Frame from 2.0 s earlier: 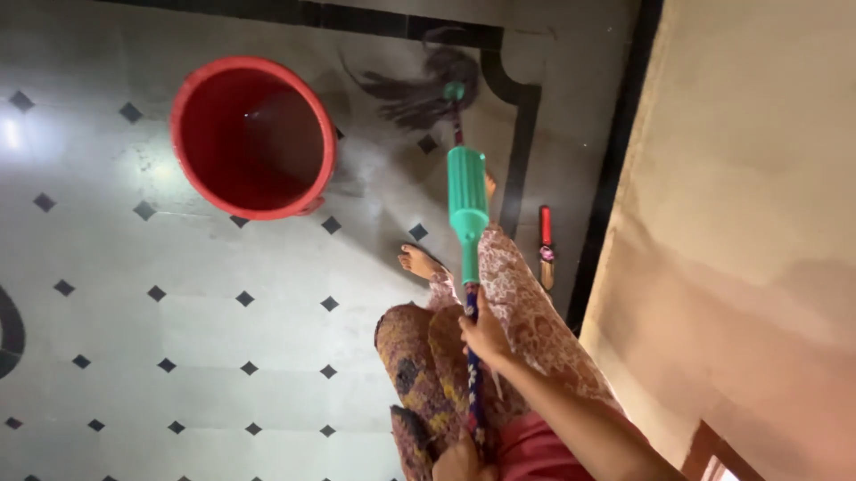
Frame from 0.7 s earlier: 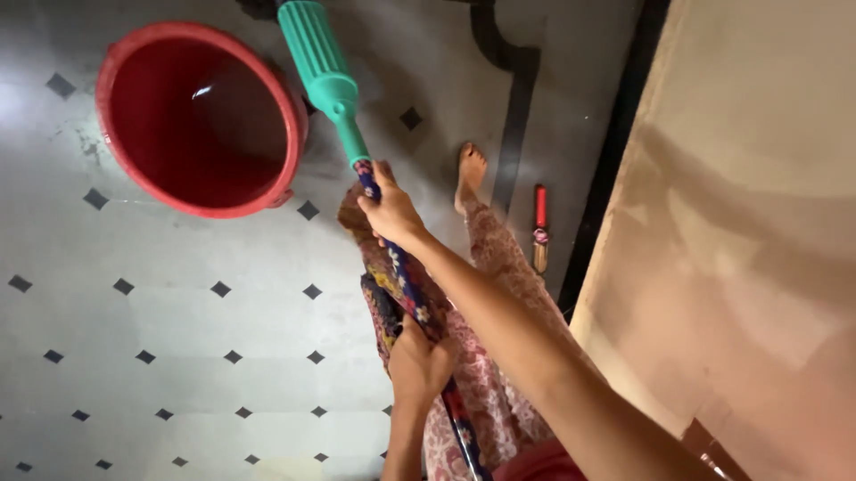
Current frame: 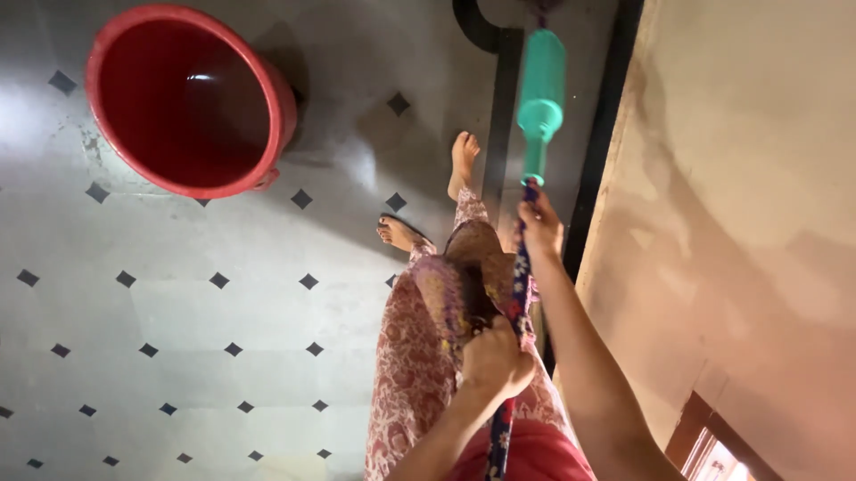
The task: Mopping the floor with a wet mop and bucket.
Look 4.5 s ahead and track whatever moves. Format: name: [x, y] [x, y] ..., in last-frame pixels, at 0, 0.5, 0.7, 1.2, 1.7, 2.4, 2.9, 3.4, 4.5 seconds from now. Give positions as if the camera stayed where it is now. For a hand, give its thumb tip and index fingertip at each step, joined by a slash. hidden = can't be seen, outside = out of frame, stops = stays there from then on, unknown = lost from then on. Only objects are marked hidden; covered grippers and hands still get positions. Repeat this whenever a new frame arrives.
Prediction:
mop with floral handle and green wringer: [536, 147] [454, 249] [394, 276] [326, 269] [411, 229] [407, 174] [309, 141] [273, 23] [250, 6]
round pink woven mat: [461, 294] [407, 338] [353, 372] [330, 370] [180, 153] outside stops
left hand: [520, 350]/[496, 336] [410, 433]/[396, 425] outside/[359, 466] [301, 460]/[292, 456] outside [434, 197]/[407, 159] [314, 247]/[332, 254] [296, 108]/[300, 120] [273, 86]/[280, 100]
right hand: [519, 205]/[527, 187] [428, 293]/[446, 278] [374, 340]/[398, 308] [323, 329]/[331, 298] [391, 283]/[401, 260] [377, 267]/[393, 242] [316, 247]/[319, 192] [312, 126]/[316, 110] [313, 57]/[317, 56]

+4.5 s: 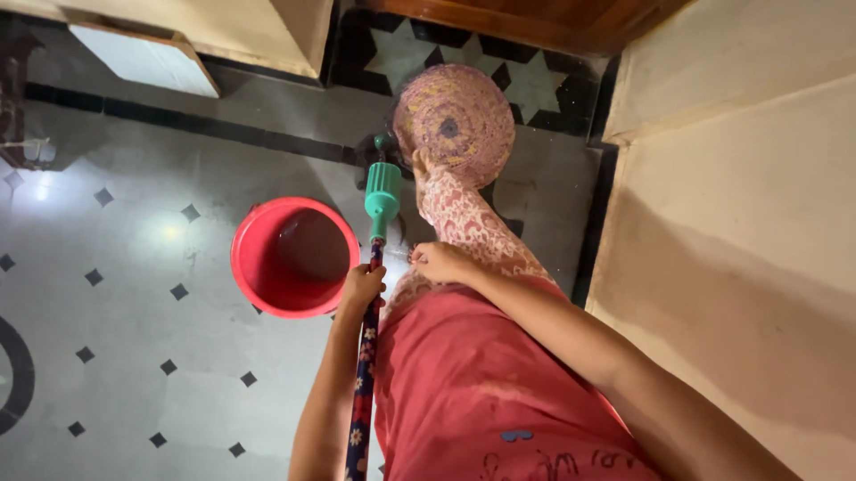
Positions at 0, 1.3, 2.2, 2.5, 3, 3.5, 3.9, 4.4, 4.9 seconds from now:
mop with floral handle and green wringer: [380, 227] [383, 114] [378, 163] [378, 243] [374, 146] [368, 91] [379, 132] [398, 200] [388, 102]
left hand: [383, 270]/[382, 275] [394, 250]/[387, 240] [408, 309]/[410, 315] [406, 405]/[406, 410] [398, 272]/[402, 288] [386, 194]/[397, 214] [374, 231]/[392, 249] [398, 303]/[405, 317] [376, 200]/[380, 221]
right hand: [415, 264]/[414, 260] [383, 209]/[393, 200] [384, 255]/[392, 241] [383, 335]/[396, 306] [378, 229]/[382, 218] [371, 185]/[375, 184] [369, 225]/[373, 234] [374, 294]/[380, 307] [361, 199]/[372, 209]

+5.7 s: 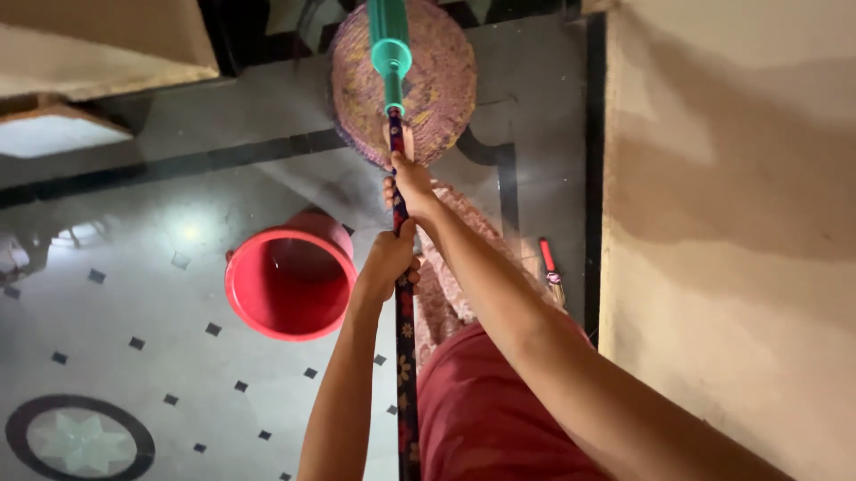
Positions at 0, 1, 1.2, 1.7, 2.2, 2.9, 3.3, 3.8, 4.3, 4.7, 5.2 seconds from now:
mop with floral handle and green wringer: [393, 87] [409, 111] [362, 123] [431, 95] [526, 63] [475, 83] [520, 53] [534, 80] [529, 179] [537, 183] [556, 21]
left hand: [410, 219]/[415, 246] [406, 242]/[408, 264] [378, 258]/[383, 279] [439, 225]/[436, 252] [489, 186]/[477, 205] [448, 215]/[441, 236] [476, 178]/[467, 196] [499, 209]/[489, 225] [489, 303]/[481, 316] [497, 315]/[495, 319] [529, 161]/[518, 178]
right hand: [395, 150]/[388, 167] [390, 186]/[403, 171] [353, 201]/[366, 190] [410, 161]/[411, 162] [476, 128]/[485, 124] [436, 152]/[447, 147] [469, 114]/[473, 111] [488, 140]/[493, 143] [485, 233]/[489, 231] [494, 237]/[505, 224] [504, 103]/[520, 94]

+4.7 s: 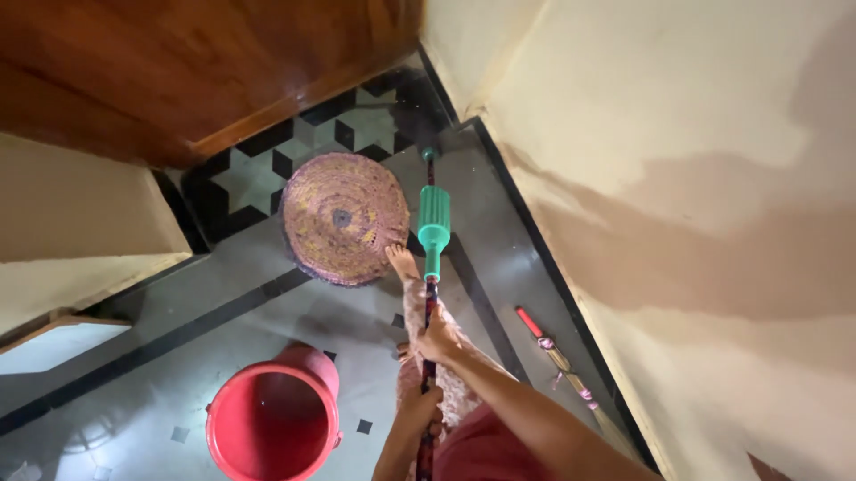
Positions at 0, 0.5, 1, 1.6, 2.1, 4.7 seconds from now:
mop with floral handle and green wringer: [433, 258] [401, 139] [430, 195] [510, 408] [524, 337] outside
left hand: [438, 390]/[437, 394] [409, 242]/[405, 258] [447, 311]/[447, 326] outside [541, 461]/[540, 480] outside
right hand: [412, 315]/[424, 301] [393, 206]/[406, 195] [427, 261]/[439, 247] [487, 475]/[501, 447] [512, 395]/[523, 370] outside

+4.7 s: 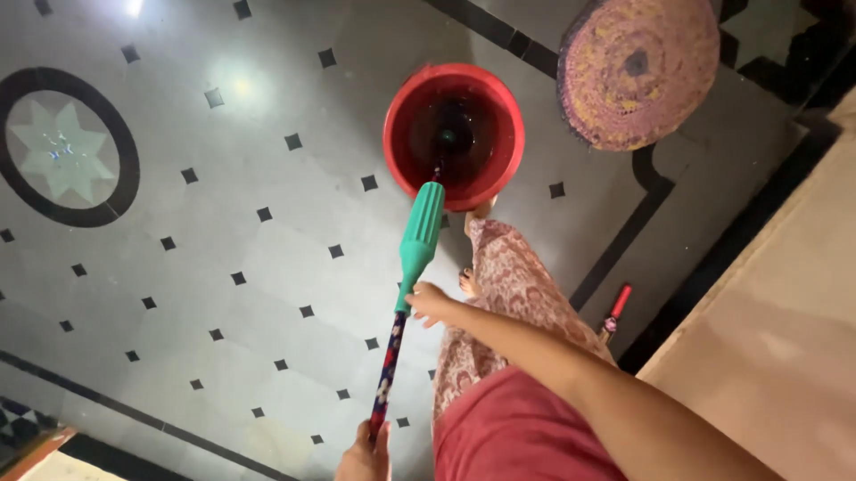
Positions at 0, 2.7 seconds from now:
mop with floral handle and green wringer: [409, 281] [317, 296]
left hand: [382, 427]/[372, 432] [194, 349]/[192, 345]
right hand: [406, 300]/[410, 298] [390, 197]/[390, 205]

